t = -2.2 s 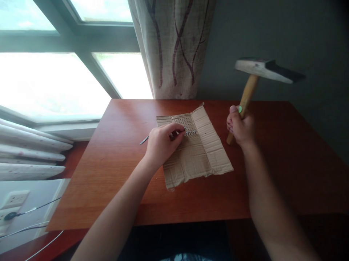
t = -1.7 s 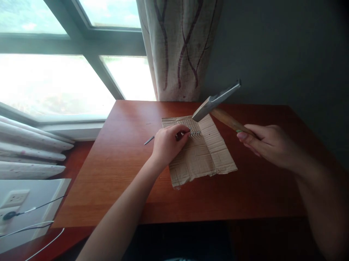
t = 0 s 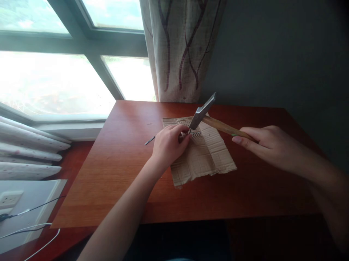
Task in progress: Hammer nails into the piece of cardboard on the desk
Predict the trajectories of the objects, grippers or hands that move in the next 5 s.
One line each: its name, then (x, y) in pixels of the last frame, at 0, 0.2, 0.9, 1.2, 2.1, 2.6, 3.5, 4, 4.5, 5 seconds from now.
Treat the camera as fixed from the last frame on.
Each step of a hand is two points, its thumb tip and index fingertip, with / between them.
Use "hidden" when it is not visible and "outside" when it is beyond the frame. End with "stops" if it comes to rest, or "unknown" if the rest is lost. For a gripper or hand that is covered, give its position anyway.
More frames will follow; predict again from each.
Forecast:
wooden-handled hammer: (219, 125) (221, 124) (221, 124) (218, 126) (213, 129) (216, 127) (241, 93) (277, 99) (276, 103) (281, 103)
left hand: (188, 136)/(189, 132) (193, 142)/(189, 134) (193, 143)/(189, 135) (193, 143)/(189, 135) (192, 143)/(188, 135) (193, 143)/(189, 135) (192, 142)/(190, 134) (192, 142)/(189, 135) (178, 124)/(178, 120) (150, 139)/(147, 143)
right hand: (231, 139)/(248, 149) (232, 139)/(251, 149) (231, 139)/(251, 149) (228, 141)/(247, 150) (225, 143)/(242, 152) (228, 141)/(246, 151) (240, 113)/(244, 125) (249, 108)/(245, 123) (252, 110)/(246, 127) (255, 110)/(249, 128)

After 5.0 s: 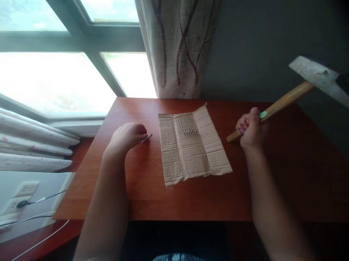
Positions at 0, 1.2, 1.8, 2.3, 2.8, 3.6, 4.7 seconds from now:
wooden-handled hammer: (289, 98) (287, 98) (287, 99) (287, 99) (287, 98) (287, 98) (243, 98)
metal nail: (146, 138) (150, 133) (149, 119) (180, 128) (182, 130) stops
left hand: (147, 137)/(143, 140) (150, 133)/(148, 136) (150, 122)/(151, 122) (179, 129)/(180, 128) (178, 131)/(181, 129) stops
right hand: (257, 106)/(251, 126) (252, 108)/(250, 127) (252, 108)/(249, 127) (251, 108)/(249, 127) (252, 108)/(249, 127) (251, 108)/(249, 126) (247, 114)/(238, 126)

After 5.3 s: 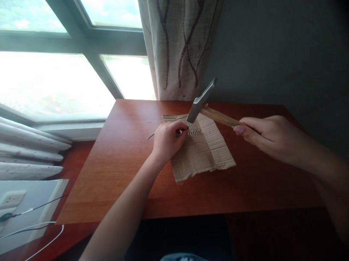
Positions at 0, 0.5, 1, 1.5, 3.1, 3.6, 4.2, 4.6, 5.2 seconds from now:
wooden-handled hammer: (218, 117) (212, 122) (214, 124) (213, 123) (213, 122) (251, 93) (259, 93) (265, 97) (272, 100)
left hand: (185, 131)/(187, 131) (185, 132)/(186, 133) (186, 133)/(187, 130) (190, 139)/(186, 130) (190, 140)/(186, 131) (189, 139)/(186, 133) (189, 139)/(186, 131) (184, 129)/(183, 125) (151, 134)/(149, 135)
right hand: (233, 129)/(249, 140) (229, 132)/(241, 142) (229, 134)/(243, 144) (228, 133)/(244, 143) (225, 133)/(241, 143) (243, 104)/(242, 117) (246, 104)/(242, 119) (248, 109)/(243, 125) (248, 109)/(245, 123)

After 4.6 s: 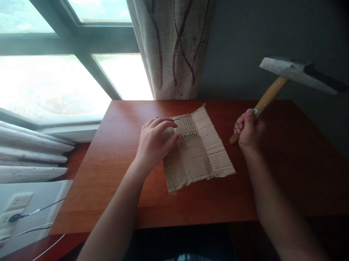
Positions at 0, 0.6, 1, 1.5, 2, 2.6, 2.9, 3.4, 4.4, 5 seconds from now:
wooden-handled hammer: (271, 94) (280, 97) (287, 97) (284, 96) (284, 96) (284, 96) (284, 96) (283, 96) (275, 98) (218, 117)
metal nail: (145, 140) (145, 140) (150, 137) (160, 121) (179, 132) (179, 134) (180, 134) stops
left hand: (179, 133)/(178, 128) (146, 137)/(145, 138) (148, 140)/(148, 142) (160, 123)/(159, 121) (177, 132)/(177, 130) (178, 133)/(178, 131) (178, 133)/(179, 132) stops
right hand: (251, 109)/(245, 126) (251, 109)/(248, 124) (254, 107)/(250, 125) (252, 108)/(249, 125) (251, 107)/(249, 125) (251, 108)/(249, 125) (252, 108)/(249, 125) (253, 108)/(249, 124) (246, 109)/(245, 126) (225, 134)/(241, 143)

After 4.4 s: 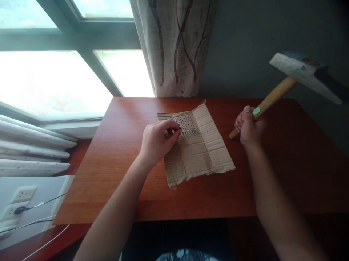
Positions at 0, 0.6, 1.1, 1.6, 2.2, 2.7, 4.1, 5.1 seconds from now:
wooden-handled hammer: (276, 94) (218, 114) (208, 120) (210, 119) (209, 121) (207, 126) (206, 125) (203, 128)
left hand: (178, 131)/(179, 130) (178, 131)/(179, 131) (179, 131)/(180, 131) (179, 131)/(180, 131) (179, 132)/(180, 131) (179, 133)/(180, 132) (186, 142)/(182, 127) (185, 142)/(182, 129)
right hand: (247, 105)/(246, 123) (225, 130)/(241, 140) (223, 135)/(244, 142) (224, 135)/(245, 143) (224, 137)/(245, 146) (222, 140)/(242, 148) (219, 139)/(238, 149) (216, 141)/(234, 150)

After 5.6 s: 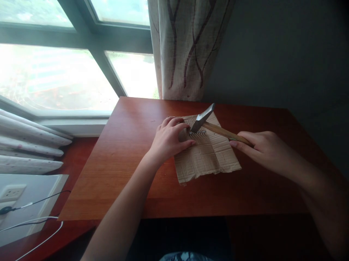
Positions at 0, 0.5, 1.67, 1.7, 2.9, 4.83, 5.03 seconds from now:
wooden-handled hammer: (217, 130) (234, 120) (223, 130) stops
piece of brown cardboard: (202, 146) (202, 146) (200, 143) (200, 143) (200, 143) (232, 132) (251, 124)
left hand: (194, 143)/(191, 128) (194, 142)/(190, 128) (168, 119)/(170, 127) (169, 121)/(170, 128) (175, 128)/(174, 131) (213, 152)/(211, 138) (226, 144)/(225, 130)
right hand: (229, 143)/(245, 152) (239, 135)/(249, 145) (226, 140)/(227, 134) (226, 140)/(227, 134) (222, 139)/(222, 133) unknown

